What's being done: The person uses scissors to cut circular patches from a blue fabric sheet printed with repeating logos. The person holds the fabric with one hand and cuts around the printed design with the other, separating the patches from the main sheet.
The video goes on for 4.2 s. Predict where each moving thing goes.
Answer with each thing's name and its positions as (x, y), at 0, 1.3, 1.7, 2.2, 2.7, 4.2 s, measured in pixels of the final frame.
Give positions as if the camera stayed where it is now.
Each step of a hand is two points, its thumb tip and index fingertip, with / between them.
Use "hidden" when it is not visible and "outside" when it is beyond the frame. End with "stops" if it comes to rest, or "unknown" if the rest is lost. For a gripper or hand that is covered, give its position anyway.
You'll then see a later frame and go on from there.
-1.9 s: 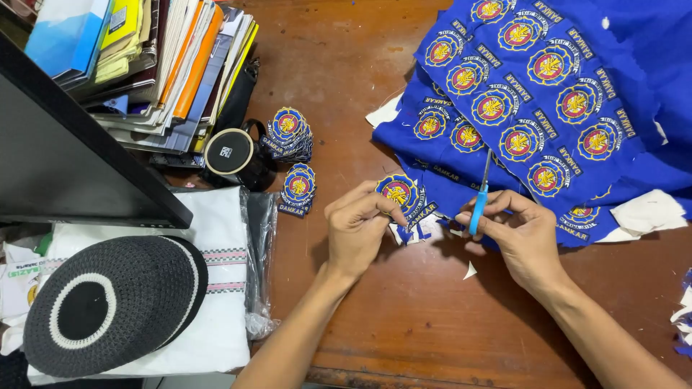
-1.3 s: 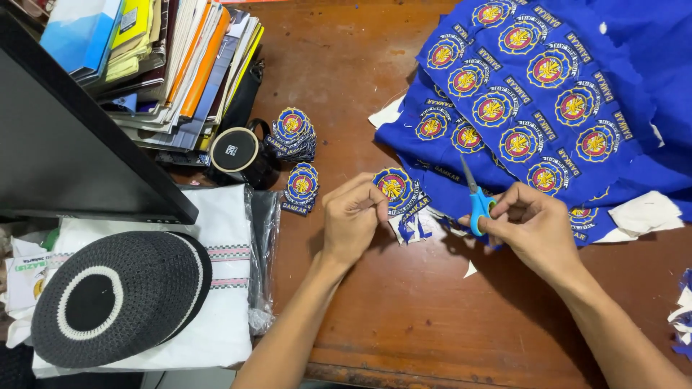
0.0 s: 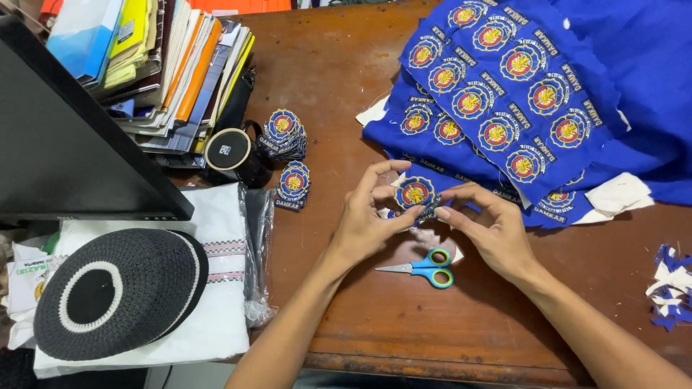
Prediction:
trimmed round logo patch: (416, 196) (435, 201) (434, 203) (424, 213) (415, 208) (302, 168)
left hand: (422, 212)/(406, 160) (428, 205)/(421, 173) (429, 201)/(424, 178) (424, 186)/(422, 207) (412, 185)/(414, 207) (287, 181)/(289, 188)
right hand: (438, 213)/(438, 198) (449, 199)/(445, 203) (448, 206)/(446, 209) (438, 220)/(440, 223) (430, 227)/(435, 228) (516, 212)/(509, 233)

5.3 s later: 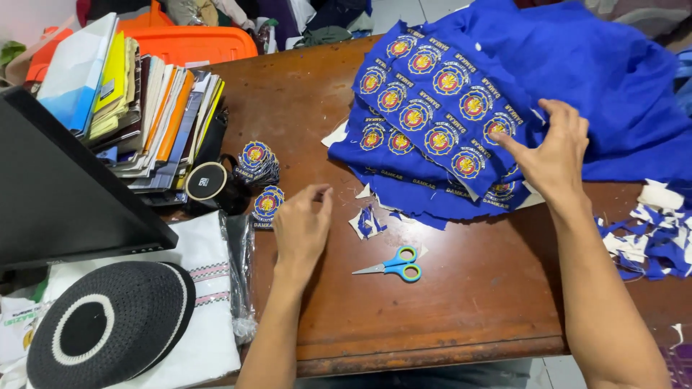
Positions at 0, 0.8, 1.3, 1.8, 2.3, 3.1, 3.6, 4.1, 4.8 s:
blue-handled scissors: (391, 266) (391, 266) (391, 266) (397, 271) (462, 251) (445, 223) (449, 222) (454, 226) (456, 232)
blue fabric sheet with two rows of logos: (443, 108) (436, 106) (403, 104) (397, 105) (389, 107) (394, 103) stops
left hand: (328, 194)/(327, 189) (427, 166)/(419, 189) (409, 154)/(404, 140) (396, 163)/(396, 150) (401, 157)/(389, 149) (412, 165)/(396, 148) (416, 168)/(397, 147) (415, 172)/(399, 153) (419, 177)/(406, 153)
right hand: (494, 136)/(540, 100) (517, 121)/(524, 128) (414, 248)/(408, 247) (414, 274)/(409, 256) (451, 265)/(449, 264) (430, 227)/(427, 241) (432, 227)/(436, 240) (444, 230)/(449, 246) (447, 238)/(454, 249)

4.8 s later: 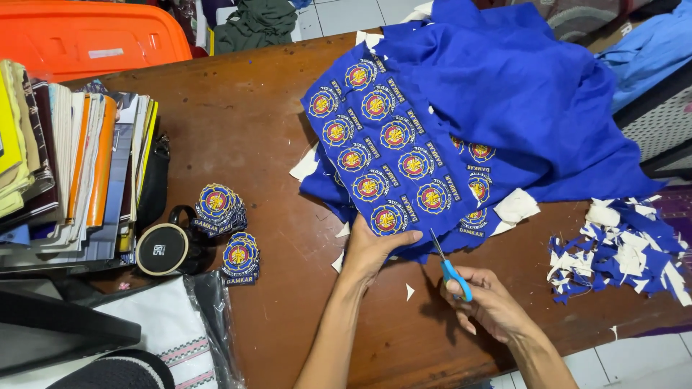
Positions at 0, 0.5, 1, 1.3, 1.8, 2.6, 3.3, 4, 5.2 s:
left hand: (421, 235)/(399, 198) (425, 236)/(406, 202) (424, 236)/(406, 202) (424, 236)/(407, 204) (425, 237)/(408, 200) (428, 238)/(411, 201) (421, 239)/(407, 209) (420, 236)/(407, 213) (425, 239)/(412, 214)
right hand: (446, 284)/(452, 292) (443, 284)/(429, 283) (441, 276)/(450, 285) (442, 278)/(447, 289) (451, 281)/(447, 298) (439, 292)/(455, 296) (445, 298)/(463, 286) (446, 293)/(453, 297) (442, 280)/(455, 285)

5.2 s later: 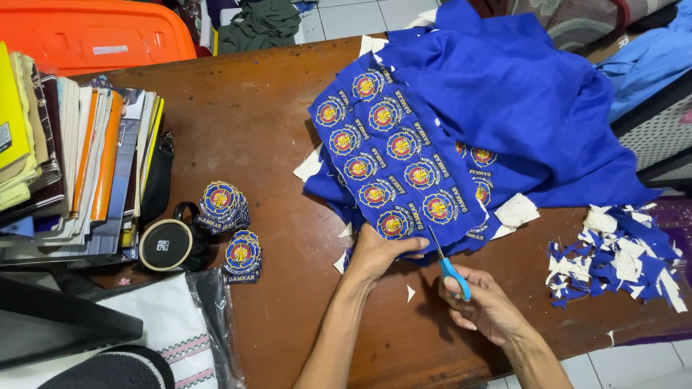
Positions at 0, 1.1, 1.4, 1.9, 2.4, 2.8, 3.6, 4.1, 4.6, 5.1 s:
blue-handled scissors: (447, 266) (446, 260) (447, 261) (450, 260) (450, 258) (450, 256) (447, 253) (461, 288) (469, 241) (452, 229)
blue fabric sheet with two rows of logos: (394, 161) (395, 167) (398, 171) (400, 172) (402, 174) (405, 176) (406, 180) (402, 178) (396, 174) (389, 171)
left hand: (428, 242)/(415, 218) (429, 241)/(419, 211) (411, 218)/(409, 208) (417, 223)/(414, 208) (421, 227)/(420, 210) (424, 232)/(418, 207) (428, 242)/(420, 208) (423, 236)/(414, 208) (418, 231)/(341, 167) (409, 241)/(392, 182)
right hand: (444, 283)/(456, 289) (445, 280)/(461, 286) (446, 276)/(462, 292) (448, 271)/(465, 289) (446, 272)/(464, 287) (446, 270)/(464, 283) (444, 268)/(452, 277) (471, 310)/(461, 320) (473, 264)/(488, 252) (465, 248)/(478, 237)

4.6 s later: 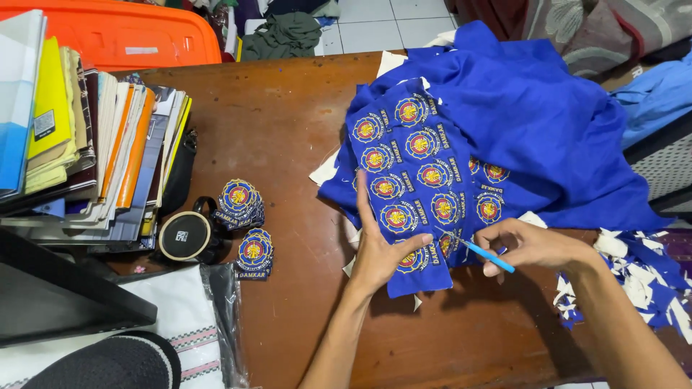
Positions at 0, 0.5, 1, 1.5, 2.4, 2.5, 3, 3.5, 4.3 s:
blue-handled scissors: (479, 252) (462, 239) (453, 232) (454, 234) (451, 238) (450, 238) (443, 242) (437, 246) (439, 238)
left hand: (431, 237)/(359, 171) (421, 246)/(407, 189) (417, 247)/(404, 189) (416, 251)/(406, 191) (418, 256)/(409, 195) (418, 256)/(409, 194) (422, 261)/(413, 196) (425, 265)/(418, 200) (411, 259)/(416, 212)
right hand: (482, 275)/(497, 264) (475, 259)/(488, 249) (467, 248)/(479, 240) (469, 251)/(481, 238) (463, 256)/(478, 241) (463, 256)/(478, 242) (454, 258)/(474, 243) (448, 264)/(469, 246) (451, 258)/(472, 236)

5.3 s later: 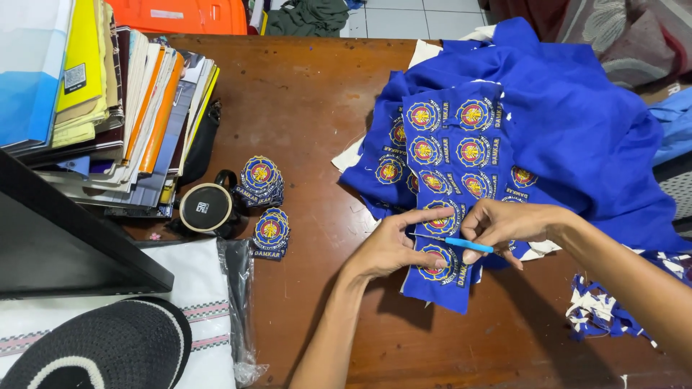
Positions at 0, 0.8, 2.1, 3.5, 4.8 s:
blue-handled scissors: (456, 242) (485, 252) (542, 129) (412, 255) (452, 223)
blue fabric sheet with two rows of logos: (454, 173) (457, 166) (512, 125) (516, 132) (516, 132)
square blue logo piece: (438, 274) (438, 278) (408, 210) (371, 194) (385, 210)
left hand: (446, 271)/(448, 214) (445, 270)/(452, 210) (411, 205)/(397, 180) (375, 188)/(372, 183) (393, 198)/(388, 199)
right hand: (466, 261)/(483, 253) (503, 281)/(517, 262) (528, 149)/(548, 154) (407, 280)/(419, 268) (438, 241)/(449, 241)

